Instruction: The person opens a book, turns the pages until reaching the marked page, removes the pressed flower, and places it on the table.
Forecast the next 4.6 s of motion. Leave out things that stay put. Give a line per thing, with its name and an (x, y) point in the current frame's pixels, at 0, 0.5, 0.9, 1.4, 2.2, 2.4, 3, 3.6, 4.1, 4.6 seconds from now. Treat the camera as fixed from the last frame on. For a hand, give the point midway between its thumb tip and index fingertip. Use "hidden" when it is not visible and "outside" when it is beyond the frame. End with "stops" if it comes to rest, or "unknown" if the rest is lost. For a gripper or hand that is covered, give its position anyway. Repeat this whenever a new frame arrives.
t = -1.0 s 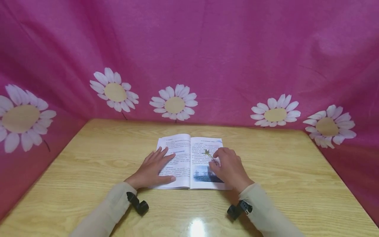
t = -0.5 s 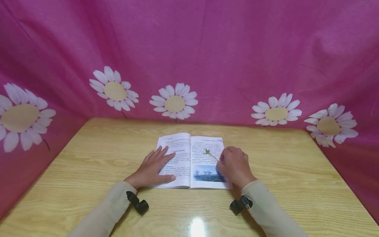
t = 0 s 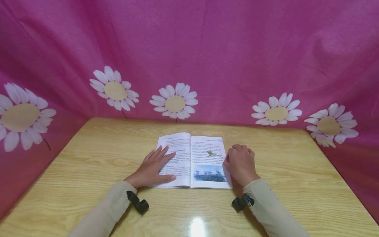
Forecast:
pressed flower with thin stem: (213, 154) (214, 158) (214, 158) (217, 153) (235, 148) (240, 151) (245, 156) stops
right hand: (228, 159) (229, 160) (229, 160) (230, 161) (242, 157) (247, 161) (253, 166) (249, 163) (227, 165) (221, 168)

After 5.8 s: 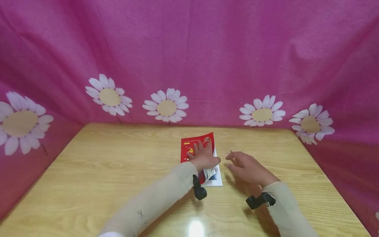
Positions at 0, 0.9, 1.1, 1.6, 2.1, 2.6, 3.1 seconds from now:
left hand: (215, 148) (218, 156) (208, 162) (199, 169) unknown
right hand: (227, 160) (224, 157) (214, 161) (204, 166) stops

